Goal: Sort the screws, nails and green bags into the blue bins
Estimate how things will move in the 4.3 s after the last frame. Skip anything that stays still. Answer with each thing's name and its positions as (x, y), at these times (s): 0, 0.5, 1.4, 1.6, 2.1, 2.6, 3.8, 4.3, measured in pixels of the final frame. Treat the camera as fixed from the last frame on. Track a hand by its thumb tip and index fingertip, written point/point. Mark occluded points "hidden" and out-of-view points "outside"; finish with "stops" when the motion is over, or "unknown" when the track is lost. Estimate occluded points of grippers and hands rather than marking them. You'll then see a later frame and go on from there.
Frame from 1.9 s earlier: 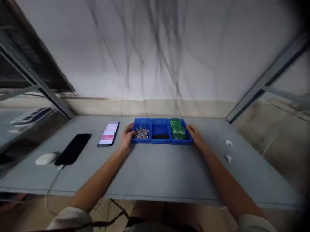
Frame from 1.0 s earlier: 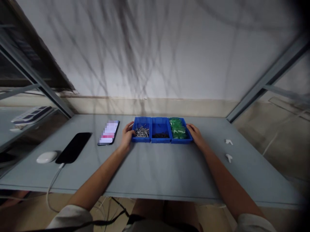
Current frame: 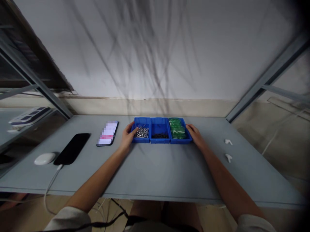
blue plastic bin: (180, 131) (180, 131) (180, 131) (180, 131) (179, 131) (179, 131) (187, 150) (184, 153)
bunch of green bags: (177, 129) (177, 129) (177, 129) (177, 129) (177, 129) (176, 129) (178, 152) (175, 154)
left hand: (139, 128)/(135, 122) (139, 131)/(135, 122) (140, 130)/(136, 123) (141, 129)/(136, 121) (157, 141)/(156, 140) (153, 137)/(151, 135) (184, 171)/(179, 138) (183, 172)/(177, 141)
right hand: (185, 125)/(184, 127) (185, 125)/(184, 127) (186, 125)/(185, 128) (184, 126)/(187, 131) (185, 126)/(187, 131) (185, 127)/(186, 126) (182, 144)/(176, 128) (175, 143)/(174, 134)

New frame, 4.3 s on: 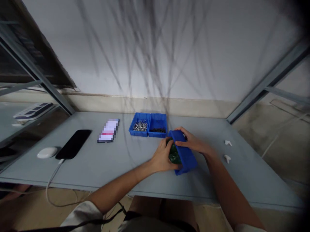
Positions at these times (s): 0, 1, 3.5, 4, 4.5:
blue plastic bin: (183, 152) (194, 139) (176, 126) stops
bunch of green bags: (174, 153) (156, 159) (180, 161) (180, 162) (178, 165)
left hand: (181, 170)/(176, 140) (161, 165)/(159, 150) (184, 172)/(182, 146) (183, 172)/(182, 146) (180, 168)/(180, 147)
right hand: (174, 142)/(174, 133) (192, 129)/(192, 122) unknown

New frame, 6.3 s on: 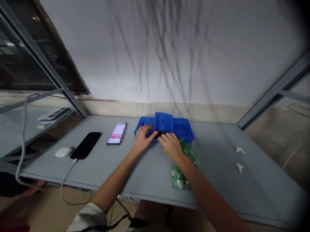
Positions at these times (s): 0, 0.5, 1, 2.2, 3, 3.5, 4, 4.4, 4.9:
blue plastic bin: (164, 125) (154, 130) (153, 148) (162, 148) (159, 149) (160, 141) (157, 123) (160, 124) (164, 129)
pile of black screws: (161, 134) (153, 140) hidden hidden hidden hidden (162, 163) stops
left hand: (156, 132)/(154, 130) (154, 142)/(148, 134) (156, 159)/(152, 153) (166, 168)/(167, 152) (158, 169)/(165, 159) (159, 163)/(162, 156) (160, 146)/(149, 134) (158, 133)/(153, 125) (162, 140)/(160, 135)
right hand: (162, 140)/(158, 139) (156, 147)/(155, 149) (158, 171)/(157, 153) (162, 169)/(157, 154) (158, 172)/(157, 156) (159, 167)/(156, 159) (165, 145)/(161, 143) (166, 132)/(166, 132) (170, 134)/(169, 131)

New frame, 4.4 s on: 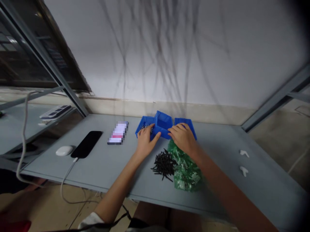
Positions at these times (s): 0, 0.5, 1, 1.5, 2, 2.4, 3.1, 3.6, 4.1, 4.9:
blue plastic bin: (145, 125) (145, 125) (145, 125) (145, 125) (146, 128) (143, 132) (133, 150) (137, 156) (142, 157) (142, 157)
blue plastic bin: (162, 124) (166, 130) (166, 131) stops
pile of silver nails: (146, 130) (146, 130) (146, 130) (146, 130) (146, 130) (144, 134) (132, 155) (135, 161) hidden hidden
left hand: (160, 133)/(155, 125) (164, 141)/(162, 136) (162, 143)/(161, 140) (163, 144)/(160, 139) (144, 137)/(138, 131) (142, 141)/(135, 140) (129, 168)/(122, 166) (129, 177)/(128, 173) (140, 181)/(145, 170) (141, 173)/(131, 159)
right hand: (168, 133)/(168, 132) (172, 135)/(171, 131) (178, 137)/(178, 141) (177, 139)/(180, 144) (177, 139)/(180, 144) (177, 139)/(180, 144) (167, 149)/(165, 143) (141, 162)/(148, 146) (144, 158)/(147, 146) (139, 165)/(137, 151)

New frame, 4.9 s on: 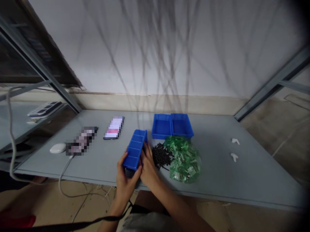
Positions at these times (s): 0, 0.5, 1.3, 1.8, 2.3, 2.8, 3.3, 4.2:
blue plastic bin: (136, 150) (140, 148) (140, 147) (142, 147) (142, 148) (144, 148) (143, 146) (133, 140)
pile of silver nails: hidden hidden (149, 153) (152, 153) (152, 146) hidden hidden (145, 151)
left hand: (138, 165)/(127, 153) (143, 164)/(133, 151) (144, 164)/(133, 151) (144, 165)/(135, 150) (144, 165)/(136, 152) (148, 166)/(142, 153) (146, 167)/(146, 154) (133, 160)/(124, 152)
right hand: (137, 158)/(134, 144) (139, 156)/(138, 143) (153, 149)/(154, 136) (149, 180)/(144, 178) (139, 179)/(145, 156) (139, 176)/(143, 153) (139, 172)/(141, 152) (135, 170)/(143, 149)

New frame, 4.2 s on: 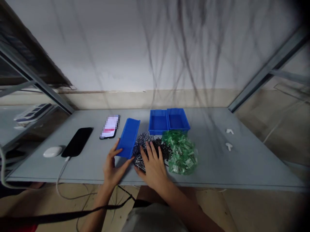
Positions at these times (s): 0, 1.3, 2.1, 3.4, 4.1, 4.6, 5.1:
blue plastic bin: (128, 138) (141, 121) (134, 121) stops
pile of silver nails: (143, 148) (142, 149) (144, 154) (149, 155) (146, 154) stops
left hand: (131, 157)/(121, 150) (137, 126)/(133, 121) (144, 176)/(146, 143) (154, 172)/(158, 146) (152, 148)/(153, 140) (156, 116)/(156, 116) (160, 122)/(160, 121)
right hand: (134, 167)/(140, 146) (135, 167)/(139, 148) (142, 175)/(141, 153) (183, 126)/(179, 126) (183, 126)/(181, 126) (182, 126)/(181, 127) (184, 120)/(184, 122)

